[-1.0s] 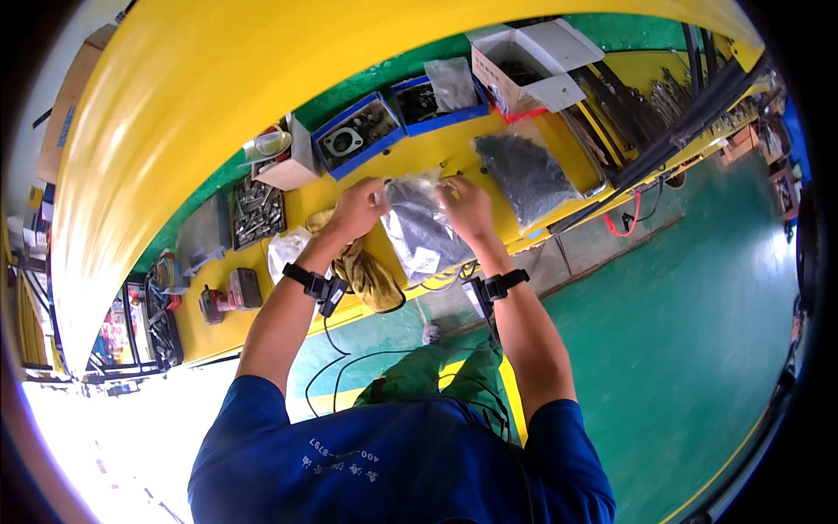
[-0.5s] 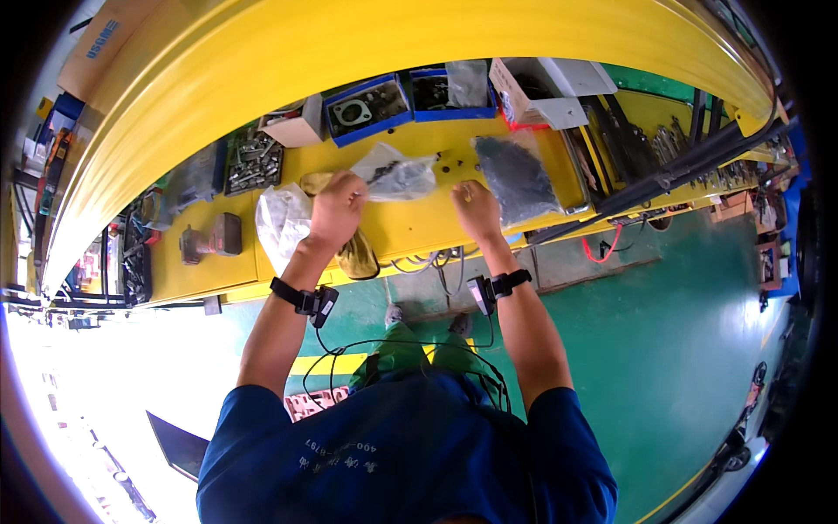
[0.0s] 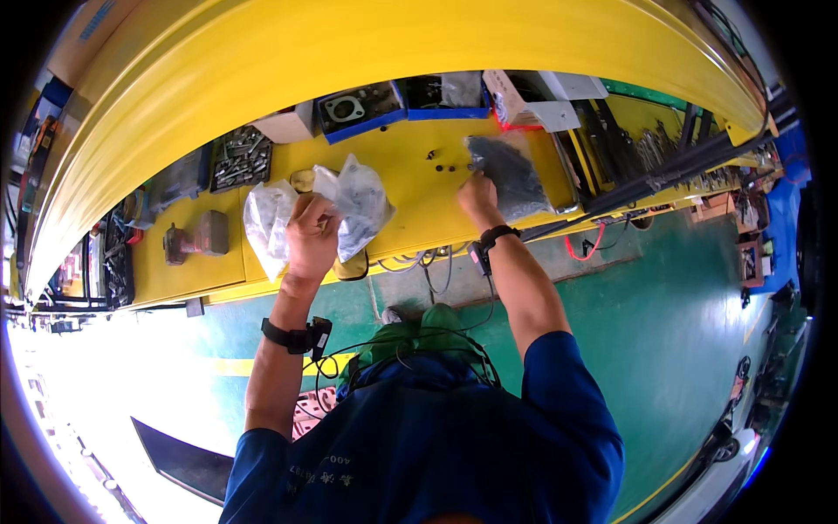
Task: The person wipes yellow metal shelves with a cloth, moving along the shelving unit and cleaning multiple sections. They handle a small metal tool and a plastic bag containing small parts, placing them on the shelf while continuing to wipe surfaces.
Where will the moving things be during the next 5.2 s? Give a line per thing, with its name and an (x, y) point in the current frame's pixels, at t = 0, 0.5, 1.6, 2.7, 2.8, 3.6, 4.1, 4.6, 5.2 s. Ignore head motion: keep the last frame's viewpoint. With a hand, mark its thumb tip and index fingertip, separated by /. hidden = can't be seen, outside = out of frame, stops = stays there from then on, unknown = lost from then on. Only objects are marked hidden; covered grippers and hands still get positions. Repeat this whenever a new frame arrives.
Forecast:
clear plastic bag with small parts: (356, 204) (360, 189) (373, 203) (376, 205) (374, 207) (366, 206) (371, 206) (371, 209) (363, 201)
left hand: (337, 214)/(334, 208) (343, 199)/(344, 195) (374, 234)/(374, 220) (370, 241)/(383, 225) (369, 242)/(381, 227) (368, 232)/(375, 220) (364, 243)/(372, 234) (360, 243)/(369, 231) (359, 230)/(366, 218)
right hand: (463, 180)/(471, 178) (438, 164)/(448, 150) (435, 148)/(444, 133) (429, 165)/(431, 161) (410, 154)/(415, 151) (351, 201)/(354, 195) (406, 115)/(414, 117) (392, 126)/(400, 124) (355, 183)/(351, 166)

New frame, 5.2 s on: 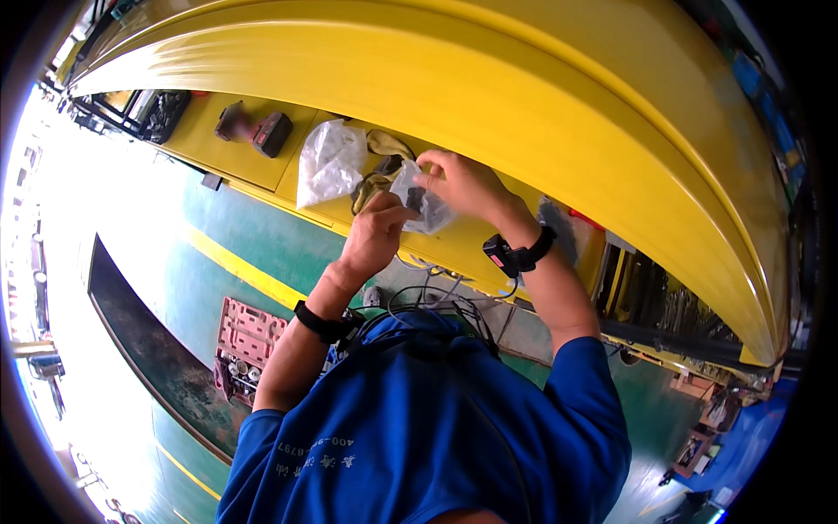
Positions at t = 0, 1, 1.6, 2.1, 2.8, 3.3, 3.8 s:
clear plastic bag with small parts: (422, 199) (436, 210) (429, 201) (452, 196) (422, 201) (413, 229) (395, 231)
plastic bag full of black parts: (559, 228) (559, 228) (559, 228) (562, 258) (555, 268) stops
left hand: (402, 221)/(415, 216) (402, 198)/(400, 196) (410, 186)/(411, 181) (431, 178)/(432, 171) (400, 170)/(404, 158) (397, 179)/(405, 166) (398, 189)/(403, 169)
right hand: (425, 180)/(430, 162) (485, 210)/(489, 208) (560, 276)/(577, 278) (544, 251)/(553, 250) (519, 210)/(519, 217) (535, 208)/(543, 211) (534, 211)/(541, 216)

